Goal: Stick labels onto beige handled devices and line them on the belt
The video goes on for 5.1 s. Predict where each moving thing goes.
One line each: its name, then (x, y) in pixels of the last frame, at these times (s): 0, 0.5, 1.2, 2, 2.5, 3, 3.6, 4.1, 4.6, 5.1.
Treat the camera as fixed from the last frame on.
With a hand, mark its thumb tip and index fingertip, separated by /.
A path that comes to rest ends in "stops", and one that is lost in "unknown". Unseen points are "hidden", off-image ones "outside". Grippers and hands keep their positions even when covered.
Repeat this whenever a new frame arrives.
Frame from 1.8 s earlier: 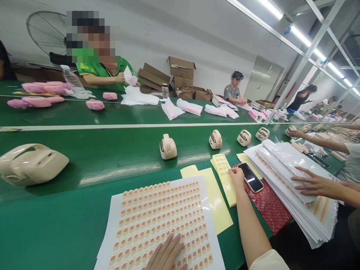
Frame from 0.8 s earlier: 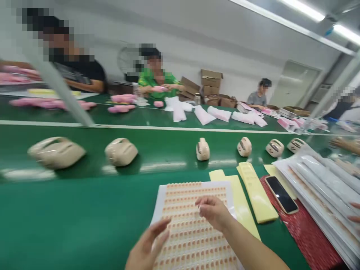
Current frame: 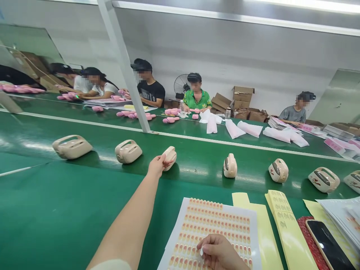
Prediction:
beige handled device: (168, 158) (196, 205) outside (215, 253) (216, 253) (216, 251) (199, 249) (192, 258) (186, 250) (197, 249)
small white label: (201, 251) (220, 239) (243, 231) (220, 243) (219, 245) (218, 246) hidden hidden hidden hidden
left hand: (165, 152)/(168, 154) (199, 225)/(195, 223) (197, 264)/(219, 261) (204, 227)/(207, 218) (206, 227)/(202, 217) (205, 226)/(202, 219) (181, 236)/(186, 221) (165, 253)/(192, 230) (164, 247)/(186, 222) (181, 243)/(200, 219)
right hand: (201, 250)/(203, 249) (219, 248)/(220, 243) (249, 230)/(247, 233) (222, 239)/(226, 243) (222, 241)/(225, 245) (223, 241)/(223, 252) (287, 214)/(290, 222) (237, 209)/(235, 198) (221, 212)/(219, 217) (211, 239)/(210, 249)

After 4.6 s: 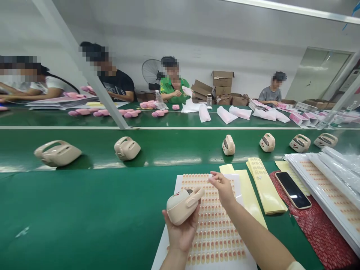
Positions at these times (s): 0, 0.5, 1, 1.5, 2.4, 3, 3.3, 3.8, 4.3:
beige handled device: (183, 205) (191, 202) (191, 202) (191, 205) (185, 209) (201, 216) (202, 215) (203, 217) (201, 212)
left hand: (165, 210)/(181, 191) (178, 203)/(192, 187) (180, 204)/(196, 187) (180, 208)/(198, 188) (195, 221)/(180, 195) (206, 233)/(199, 196) (208, 232)/(199, 196) (207, 235)/(203, 199) (194, 236)/(194, 191)
right hand: (209, 178)/(208, 183) (202, 195)/(202, 201) (203, 196)/(201, 200) (199, 200)/(202, 188) (208, 171)/(209, 174) (201, 204)/(205, 206) (203, 204)/(204, 207) (203, 214)/(205, 185) (217, 196)/(221, 200)

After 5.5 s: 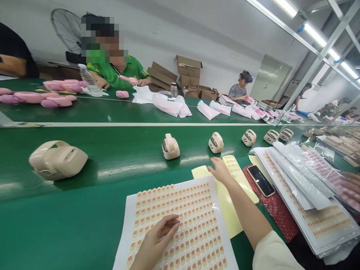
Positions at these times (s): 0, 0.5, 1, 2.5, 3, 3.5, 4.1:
beige handled device: (58, 160) (58, 160) (58, 160) (88, 173) (159, 222) outside (172, 236)
small white label: hidden hidden hidden (176, 219) (157, 227) (196, 194) (184, 219)
left hand: (178, 225)/(179, 220) (179, 225)/(178, 219) (179, 225)/(180, 220) (108, 181)/(105, 187) (176, 229)/(182, 224) unknown
right hand: (207, 165)/(209, 159) (236, 172)/(235, 174) (234, 173)/(235, 176) (177, 217)/(180, 217) (160, 226)/(162, 225) (200, 192)/(199, 196) (186, 215)/(191, 216)

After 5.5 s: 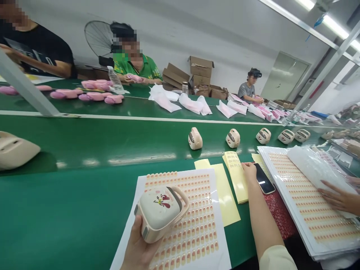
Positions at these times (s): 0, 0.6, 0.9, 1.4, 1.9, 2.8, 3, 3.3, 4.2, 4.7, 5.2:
beige handled device: (161, 211) (140, 215) (140, 211) (157, 205) (156, 206) (134, 226) (149, 225) (158, 225) (164, 227) (171, 229) (157, 223)
left hand: (147, 216)/(146, 198) (106, 230)/(141, 198) (114, 222)/(141, 193) (136, 212)/(157, 188) (137, 211)/(160, 188) (156, 234)/(133, 208) (162, 236)/(152, 204) (167, 236)/(161, 205) (173, 237)/(168, 206) (180, 238)/(176, 208) unknown
right hand: (242, 164)/(242, 166) (180, 175)/(177, 171) (177, 175)/(178, 178) (171, 196)/(176, 202) (171, 199)/(174, 196) (171, 174)/(172, 177) (158, 202)/(165, 202) (162, 209)/(170, 211) (171, 221)/(170, 199) (176, 202)/(173, 195) (180, 196)/(188, 199)

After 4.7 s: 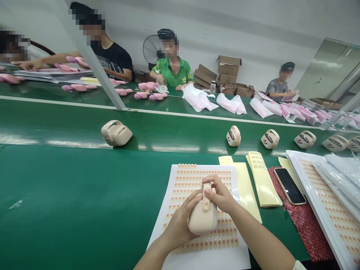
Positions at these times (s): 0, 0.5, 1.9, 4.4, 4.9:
beige handled device: (202, 212) (191, 203) (208, 134) stops
small white label: hidden hidden hidden (193, 195) (189, 188)
right hand: (204, 191)/(201, 184) (207, 186)/(212, 191) (267, 168)/(264, 167) (189, 196)/(194, 196) (188, 189)/(189, 191)

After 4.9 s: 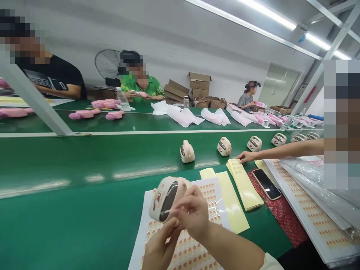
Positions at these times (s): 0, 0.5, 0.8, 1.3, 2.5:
beige handled device: (169, 200) (182, 223) (171, 212) (176, 211) (168, 216)
small white label: (168, 211) (203, 186) (201, 192) (186, 207) hidden
right hand: (168, 213)/(168, 215) (209, 184)/(209, 188) (203, 188)/(206, 190) (187, 204)/(190, 207) (247, 170)/(249, 174)

